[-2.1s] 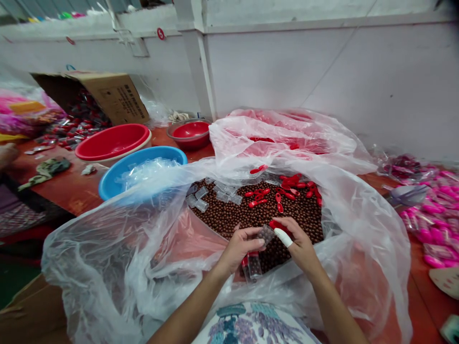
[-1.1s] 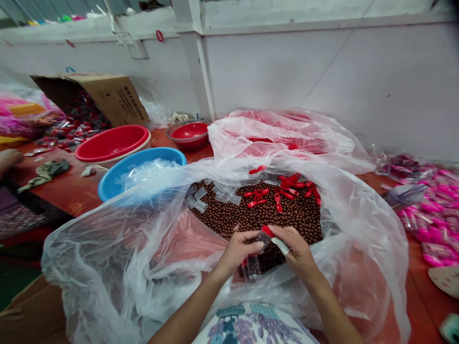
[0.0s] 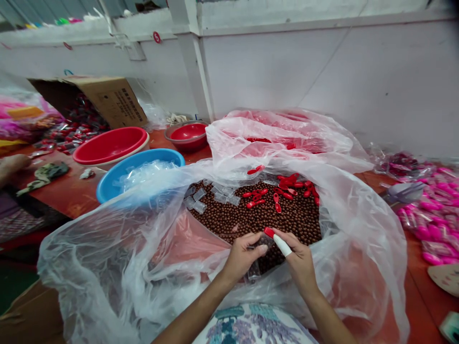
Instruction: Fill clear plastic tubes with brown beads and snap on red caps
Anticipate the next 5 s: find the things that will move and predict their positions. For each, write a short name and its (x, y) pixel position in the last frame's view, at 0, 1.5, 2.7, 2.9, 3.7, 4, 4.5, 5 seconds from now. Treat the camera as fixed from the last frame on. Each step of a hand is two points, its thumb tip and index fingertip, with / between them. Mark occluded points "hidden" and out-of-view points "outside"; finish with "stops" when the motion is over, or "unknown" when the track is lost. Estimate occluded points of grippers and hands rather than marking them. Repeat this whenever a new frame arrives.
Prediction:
clear plastic tube: (265, 244) (254, 254) (255, 257) (257, 262) (255, 264) (265, 274) stops
red cap: (270, 232) (257, 242) (257, 244) (260, 248) (258, 251) (266, 264) stops
clear plastic tube: (199, 207) (199, 207) (199, 207) (199, 207) (199, 207) (199, 207) (211, 220) (242, 224)
left hand: (268, 248)/(272, 235) (253, 234)/(261, 241) (254, 235)/(262, 232) (259, 233)/(267, 235) (258, 239)/(270, 239) (220, 215)/(223, 207) (211, 219)/(213, 212) (247, 221)/(247, 220)
right hand: (279, 241)/(272, 229) (261, 266)/(263, 236) (257, 263)/(258, 245) (260, 267)/(258, 241) (256, 271)/(257, 244) (268, 285)/(263, 255) (288, 236)/(273, 225) (279, 210)/(273, 202)

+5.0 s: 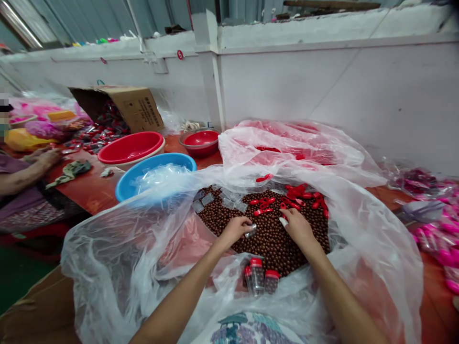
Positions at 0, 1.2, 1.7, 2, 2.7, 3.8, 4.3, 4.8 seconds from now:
clear plastic tube: (250, 230) (263, 237) (268, 245) (269, 250) (263, 256) (263, 261) (264, 272) (260, 261)
red cap: (283, 206) (285, 225) (277, 236) (274, 242) (266, 242) (265, 247) (267, 257) (263, 247)
left hand: (254, 228)/(254, 227) (262, 246)/(263, 232) (269, 256)/(270, 239) (271, 258)/(273, 243) (262, 233)/(271, 235) (263, 238)/(269, 233) (261, 244)/(270, 240) unknown
right hand: (287, 219)/(280, 211) (285, 233)/(278, 229) (284, 239)/(275, 232) (282, 245)/(273, 237) (265, 263)/(265, 237) (263, 265)/(265, 238) (266, 275)/(263, 250) (263, 269)/(262, 239)

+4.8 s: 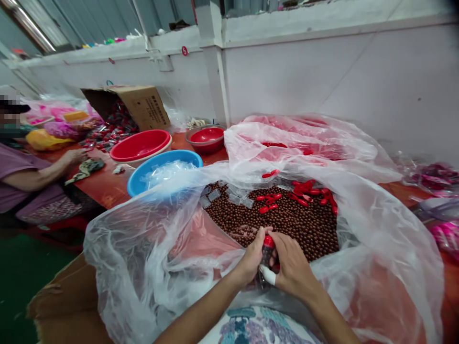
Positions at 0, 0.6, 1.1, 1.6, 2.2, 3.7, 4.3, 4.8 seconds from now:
clear plastic tube: (266, 255) (266, 258) (267, 265) (270, 274) (267, 276) (267, 276) (267, 276) hidden
red cap: (269, 242) (268, 243) (270, 251) (271, 259) (270, 263) (270, 263) (270, 263) hidden
clear plastic tube: hidden hidden hidden hidden (207, 204) (274, 220) (279, 232) (279, 236)
red cap: hidden hidden hidden hidden hidden (303, 236) (293, 224) (285, 227)
right hand: (269, 263)/(268, 234) (267, 261)/(267, 236) (270, 267)/(266, 247) (271, 289)/(268, 259) (273, 219)/(261, 208) (304, 241)/(301, 231) (298, 231)/(295, 219) (287, 244)/(287, 223)

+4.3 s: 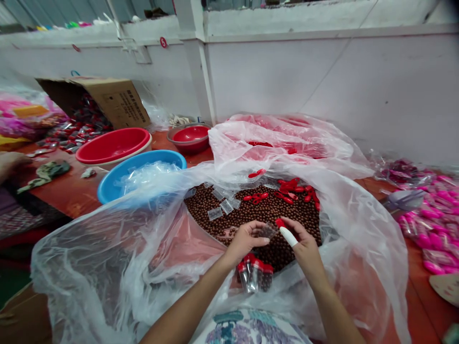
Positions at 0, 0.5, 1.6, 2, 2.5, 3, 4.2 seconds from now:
clear plastic tube: (267, 232) (267, 236) (260, 253) (258, 258) (277, 279) stops
red cap: (280, 224) (272, 226) (263, 238) (261, 245) (273, 264) stops
clear plastic tube: (214, 213) (214, 213) (214, 213) (214, 213) (219, 221) (222, 228) (263, 221)
left hand: (270, 242)/(269, 228) (271, 245)/(270, 230) (255, 228)/(270, 231) (259, 236)/(267, 231) (223, 216)/(225, 209) (224, 226)/(223, 220) (265, 228)/(262, 220)
right hand: (284, 231)/(281, 218) (274, 244)/(273, 224) (263, 261)/(264, 231) (264, 265)/(259, 238) (282, 293)/(269, 254) (267, 206)/(257, 195) (293, 239)/(291, 231)

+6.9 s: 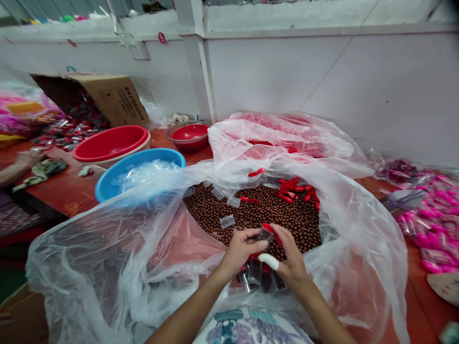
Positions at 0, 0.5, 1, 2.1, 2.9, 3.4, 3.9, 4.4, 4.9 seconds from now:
clear plastic tube: (264, 238) (260, 240) (255, 242) (261, 261) (262, 262) (271, 276) stops
red cap: (268, 228) (262, 229) (257, 229) (263, 247) (264, 248) (268, 262) stops
clear plastic tube: (227, 221) (227, 221) (227, 221) (227, 221) (227, 221) (224, 223) (232, 220) (256, 218) (263, 218)
red cap: (249, 200) (249, 200) (249, 200) (249, 200) (249, 200) (249, 200) (252, 205) (310, 229) (295, 228)

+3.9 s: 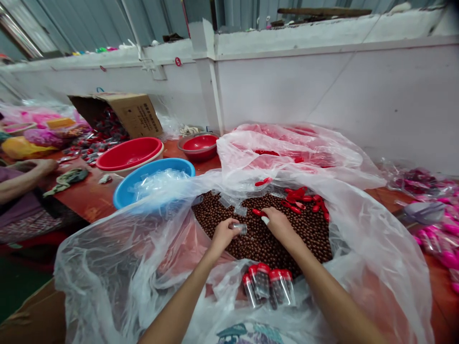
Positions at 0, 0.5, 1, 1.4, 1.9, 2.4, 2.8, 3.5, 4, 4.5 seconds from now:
clear plastic tube: (240, 228) (263, 227) (269, 227) (272, 231) (274, 242) (274, 246) (278, 256) (266, 266) (269, 274) (267, 293)
red cap: (259, 213) (318, 239) (303, 239) (298, 237) (282, 228) (275, 234) (276, 240) (268, 251) (269, 257) (264, 277)
left hand: (242, 229)/(240, 223) (267, 231)/(263, 226) (271, 233)/(265, 221) (273, 241)/(272, 228) (280, 254)/(278, 239) (280, 255)/(279, 240) (261, 227)/(279, 240) (268, 241)/(277, 256) (262, 235)/(271, 239) (246, 218)/(249, 213)
right hand: (266, 216)/(259, 210) (307, 249)/(309, 240) (306, 250)/(304, 236) (301, 249)/(300, 235) (288, 242)/(285, 226) (280, 257)/(279, 233) (277, 263)/(280, 236) (271, 273)/(271, 244) (271, 286)/(271, 255) (298, 229)/(287, 218)

